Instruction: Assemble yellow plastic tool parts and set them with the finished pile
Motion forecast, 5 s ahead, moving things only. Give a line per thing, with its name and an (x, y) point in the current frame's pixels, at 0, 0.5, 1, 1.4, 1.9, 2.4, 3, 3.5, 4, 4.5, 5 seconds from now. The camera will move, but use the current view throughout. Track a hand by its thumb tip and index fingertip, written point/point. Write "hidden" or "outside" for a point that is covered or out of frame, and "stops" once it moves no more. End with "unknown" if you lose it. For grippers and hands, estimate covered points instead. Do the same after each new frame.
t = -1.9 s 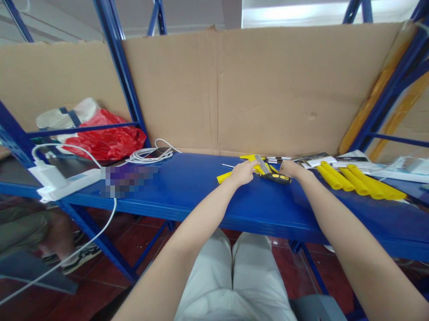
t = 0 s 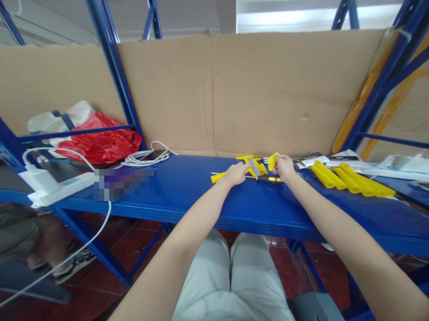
yellow plastic clamp plate: (272, 160) (267, 158) (269, 156) (264, 155) (258, 158) (256, 164) (257, 166) (258, 166) (259, 168) stops
right hand: (272, 154)/(273, 158) (264, 157)/(267, 155) (268, 157)/(272, 155) (262, 155)/(267, 155) (257, 159)/(261, 160) (257, 164)/(260, 164) (258, 163)/(262, 162) (260, 164)/(262, 165) (284, 171)/(279, 169) (285, 172)/(279, 170) (283, 173)/(282, 175)

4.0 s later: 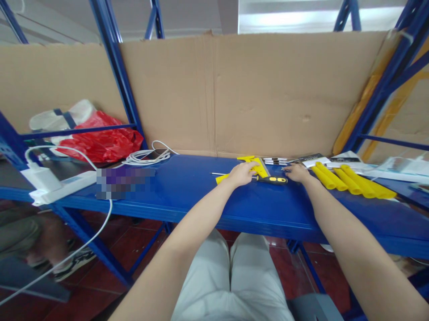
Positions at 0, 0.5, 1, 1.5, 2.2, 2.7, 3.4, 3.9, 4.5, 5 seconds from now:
yellow plastic scraper with blade: (245, 172) (245, 173) (245, 172) (248, 175) (248, 174) (248, 174) (245, 172) (243, 171) (235, 165) (239, 174)
yellow plastic clamp plate: (260, 169) (260, 169) (262, 170) (265, 173) (265, 175) (266, 174) (262, 168) (259, 166) (237, 146) (246, 158)
left hand: (253, 172)/(259, 165) (254, 172)/(259, 166) (254, 174)/(259, 170) (256, 174)/(262, 173) (256, 175)/(261, 174) (257, 173)/(263, 171) (255, 172)/(258, 160) (250, 169)/(255, 156) (242, 155)/(242, 152) (247, 164)/(248, 162)
right hand: (285, 172)/(280, 169) (286, 172)/(280, 171) (284, 174)/(282, 176) (265, 162)/(265, 164) (262, 163)/(261, 166) (262, 160)/(262, 154) (256, 162)/(258, 166) (263, 157)/(263, 161) (291, 172)/(285, 169) (291, 172)/(284, 169)

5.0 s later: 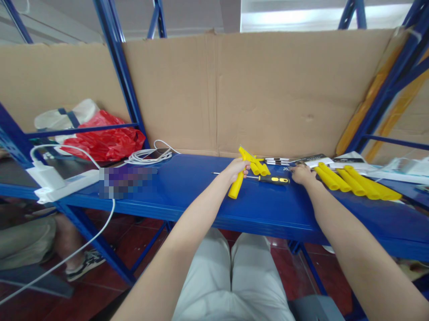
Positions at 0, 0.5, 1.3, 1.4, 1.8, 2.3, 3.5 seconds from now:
left hand: (249, 164)/(250, 162) (250, 165)/(251, 162) (255, 168)/(256, 165) (256, 168)/(258, 166) (257, 169)/(258, 166) (255, 168)/(258, 165) (246, 165)/(247, 160)
right hand: (293, 172)/(286, 169) (291, 174)/(288, 173) (262, 162)/(262, 165) (261, 163)/(262, 166) (260, 163)/(261, 166) (259, 161)/(261, 158) (273, 186)/(274, 180)

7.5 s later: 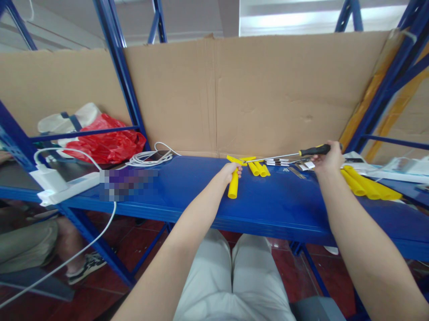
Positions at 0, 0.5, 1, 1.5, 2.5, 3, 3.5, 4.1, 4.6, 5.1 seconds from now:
black and yellow screwdriver: (306, 152) (304, 152) (299, 146) hidden hidden (297, 150) stops
right hand: (327, 143)/(328, 146) (325, 143)/(325, 145) (330, 135)/(322, 141) unknown

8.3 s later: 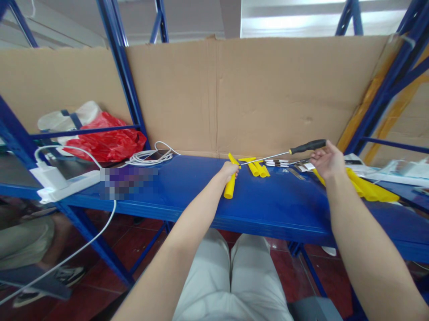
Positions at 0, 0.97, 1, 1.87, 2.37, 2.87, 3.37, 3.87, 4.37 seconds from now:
yellow plastic scraper with blade: (232, 177) (232, 177) (232, 177) (232, 177) (232, 177) (232, 178) (234, 178) (238, 178) (242, 179)
black and yellow screwdriver: (296, 150) hidden hidden (295, 151) (293, 155) (291, 158) (265, 174) (258, 179) (257, 179)
left hand: (238, 169)/(240, 167) (239, 170)/(241, 167) (239, 170)/(240, 167) (238, 169)/(239, 167) (237, 168)/(239, 166) (239, 167)/(240, 166) (239, 170)/(240, 158) (243, 171)/(250, 161) (250, 174)/(259, 165)

